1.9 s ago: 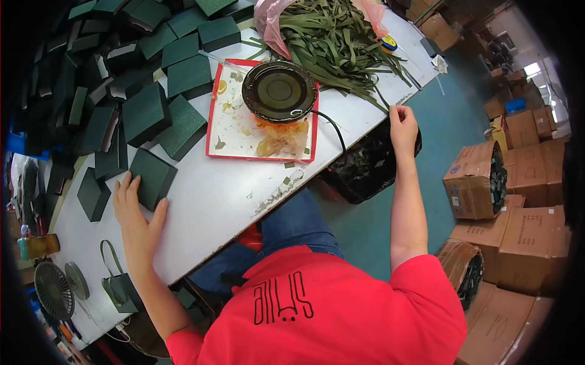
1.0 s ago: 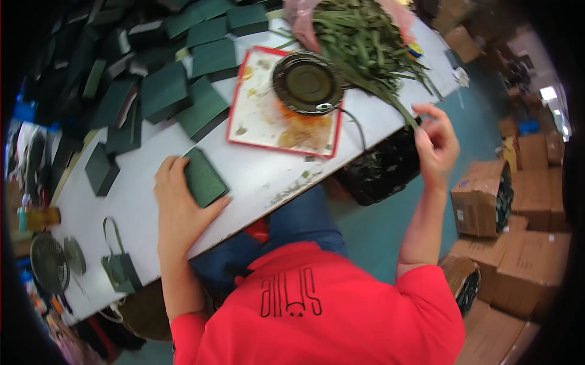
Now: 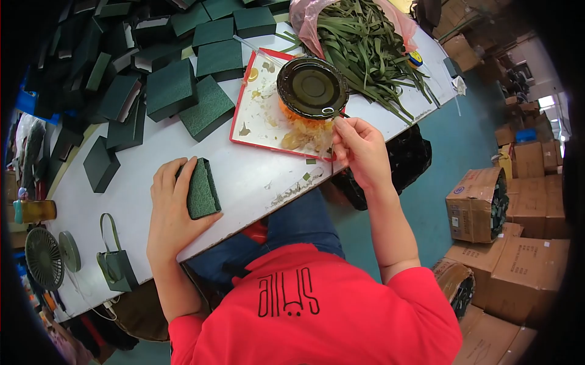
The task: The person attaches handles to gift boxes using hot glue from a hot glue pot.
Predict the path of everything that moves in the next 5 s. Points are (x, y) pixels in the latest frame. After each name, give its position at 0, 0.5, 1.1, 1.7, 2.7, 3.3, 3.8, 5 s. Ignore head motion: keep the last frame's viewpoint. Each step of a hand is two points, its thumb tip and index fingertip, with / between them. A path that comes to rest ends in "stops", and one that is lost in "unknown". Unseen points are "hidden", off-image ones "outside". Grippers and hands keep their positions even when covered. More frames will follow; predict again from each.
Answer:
dark green gift box: (201, 189) (201, 189) (216, 200) (225, 207) (224, 199) (202, 206) (218, 203) (230, 211)
green ribbon handle: (334, 151) (330, 153) (283, 191) (253, 224) (262, 209) (284, 187) (291, 191) (294, 222)
left hand: (212, 215)/(195, 160) (212, 214)/(195, 161) (234, 233)/(211, 168) (241, 235)/(225, 174) (243, 224)/(216, 169) (224, 231)/(190, 179) (238, 231)/(209, 176) (250, 241)/(222, 175)
right hand: (339, 120)/(338, 131) (333, 115)/(337, 128) (284, 190)/(290, 196) (246, 220)/(259, 227) (257, 225)/(253, 236) (341, 156)/(326, 147) (336, 128)/(330, 133) (287, 178)/(289, 185)

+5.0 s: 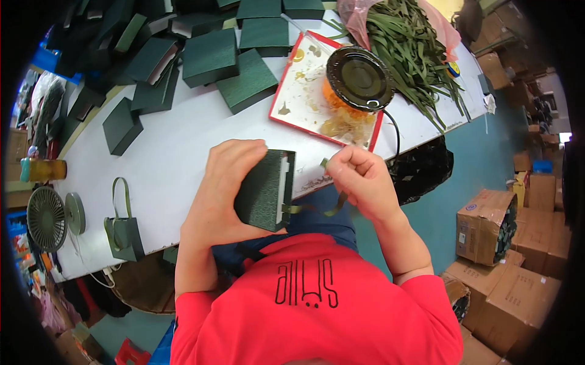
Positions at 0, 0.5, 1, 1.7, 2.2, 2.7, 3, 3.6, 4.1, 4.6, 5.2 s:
dark green gift box: (266, 190) (271, 197) (271, 197) (200, 166) (201, 170) (198, 153) (196, 160) stops
green ribbon handle: (329, 210) (320, 222) (312, 218) (245, 125) (173, 116) (208, 140) (210, 165) (214, 164) stops
left hand: (280, 223)/(267, 150) (281, 225)/(276, 155) (275, 221)/(277, 160) (219, 186)/(195, 139) (174, 167)/(165, 168) (215, 187)/(218, 159) (218, 184)/(211, 149) (225, 185)/(211, 146) stops
right hand: (330, 164)/(330, 172) (297, 174)/(304, 182) (300, 172)/(295, 182) (413, 128)/(413, 126) (448, 128)/(440, 138) (457, 137)/(455, 138) (462, 115)/(458, 110) (450, 78)/(446, 78) (439, 61)/(438, 67) (448, 57)/(447, 61) (472, 65)/(465, 62)

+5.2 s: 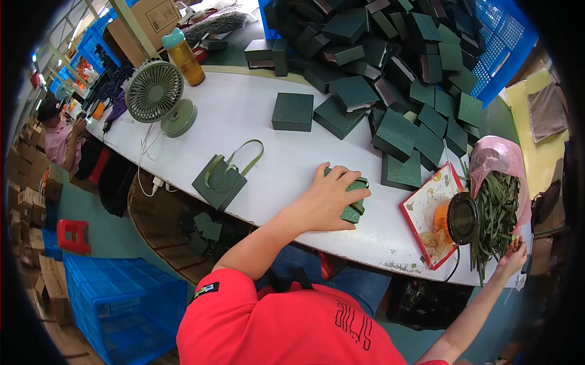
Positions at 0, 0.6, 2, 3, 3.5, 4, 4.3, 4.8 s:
dark green gift box: (348, 195) (357, 200) (359, 202) (387, 239) (385, 247) (385, 240) (388, 243) (385, 234)
green ribbon handle: (357, 206) (357, 207) (358, 206) (378, 241) (380, 252) (378, 247) (380, 249) (375, 240)
green ribbon handle: (501, 245) (516, 262) (449, 257) (386, 262) (378, 267) (383, 260) (385, 261) (391, 256)
left hand: (351, 224)/(367, 194) (350, 226)/(371, 194) (350, 226)/(373, 195) (372, 266)/(411, 220) (372, 267)/(412, 234) (370, 263)/(408, 225) (372, 266)/(412, 229) (371, 259)/(406, 217)
right hand: (525, 243)/(522, 239) (526, 278)/(530, 271) (462, 244)/(458, 253) (388, 261)/(387, 267) (378, 263)/(379, 273) (402, 251)/(391, 253) (387, 257)/(383, 269) (427, 251)/(420, 246)

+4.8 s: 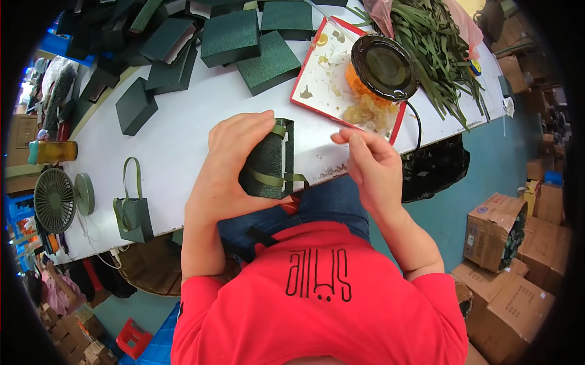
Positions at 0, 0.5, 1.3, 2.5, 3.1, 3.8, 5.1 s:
dark green gift box: (269, 160) (279, 169) (252, 167) (298, 178) (295, 181) (300, 191) (261, 166)
green ribbon handle: (261, 176) (271, 194) (239, 185) (289, 198) (287, 202) (296, 210) (252, 186)
green ribbon handle: (298, 179) (332, 176) (340, 167) (355, 164) (333, 200) (327, 203) (307, 165)
left hand: (284, 194)/(274, 124) (297, 209)/(280, 126) (273, 204)/(247, 130) (307, 214)/(311, 150) (306, 218)/(307, 143) (299, 222)/(321, 165) (283, 207)/(260, 122)
right hand: (353, 138)/(340, 136) (350, 162)/(323, 153) (403, 139)/(389, 134) (401, 101)/(403, 115) (331, 166)/(337, 173) (320, 173)/(325, 179) (366, 140)/(359, 141)

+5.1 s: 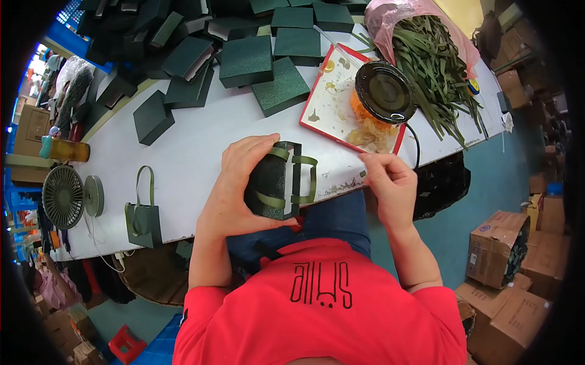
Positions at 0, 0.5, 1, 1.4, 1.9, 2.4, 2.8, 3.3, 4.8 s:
dark green gift box: (273, 181) (280, 187) (285, 188) (315, 184) (325, 195) (330, 183) (329, 181) (315, 190) (302, 191)
green ribbon handle: (264, 198) (270, 202) (274, 203) (308, 199) (315, 207) (325, 193) (326, 192) (305, 196) (294, 197)
green ribbon handle: (314, 181) (319, 188) (328, 186) (368, 193) (378, 203) (381, 198) (383, 195) (356, 195) (349, 198)
small metal snips: (482, 126) (482, 126) (482, 126) (482, 126) (482, 126) (482, 126) (478, 127) (402, 188) (374, 187)
left hand: (291, 219)/(275, 141) (295, 224)/(282, 144) (294, 225)/(286, 145) (308, 226)/(297, 147) (319, 238)/(324, 156) (312, 234)/(295, 138) (314, 233)/(296, 138) (312, 232)/(308, 141) (299, 229)/(292, 138)
right hand: (367, 160)/(360, 161) (323, 187)/(324, 183) (323, 213)/(316, 205) (383, 193)/(383, 180) (395, 202)/(390, 193) (498, 133)/(500, 131) (481, 129)/(485, 126) (407, 200)/(397, 176) (377, 196)/(368, 182)

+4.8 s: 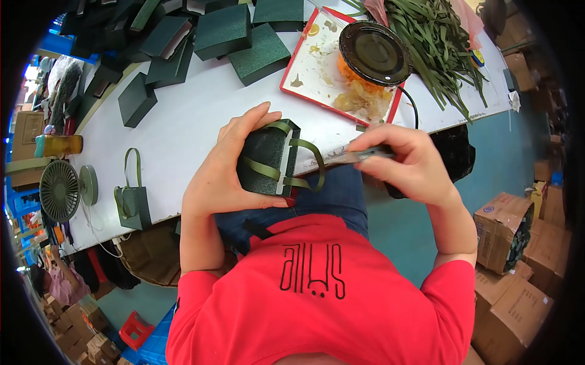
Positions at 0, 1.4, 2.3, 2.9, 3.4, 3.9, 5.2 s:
dark green gift box: (269, 160) (264, 150) (279, 197) (115, 202) (117, 223) stops
green ribbon handle: (257, 167) (240, 167) (150, 188) (119, 196) (115, 207) stops
green ribbon handle: (321, 166) (315, 161) (182, 160) (128, 162) (122, 171) stops
small metal snips: (358, 155) (492, 97) hidden hidden (497, 95) stops
dark green gift box: (223, 32) (223, 32) (223, 32) (223, 32) (223, 32) (190, 52) (159, 89)
dark green gift box: (260, 55) (260, 55) (260, 55) (260, 55) (260, 55) (234, 75) (225, 138)
left hand: (279, 203)/(263, 103) (281, 201)/(240, 102) (290, 226)/(306, 164) (137, 201)/(107, 188) (218, 92)/(208, 55) (246, 82)/(233, 54) (237, 160)/(213, 108)
right hand: (363, 166)/(352, 149) (491, 98)/(497, 99) (313, 164)/(321, 167) (325, 156)/(323, 153) (353, 159)/(352, 168) (405, 154)/(402, 145) (442, 108)/(446, 111)

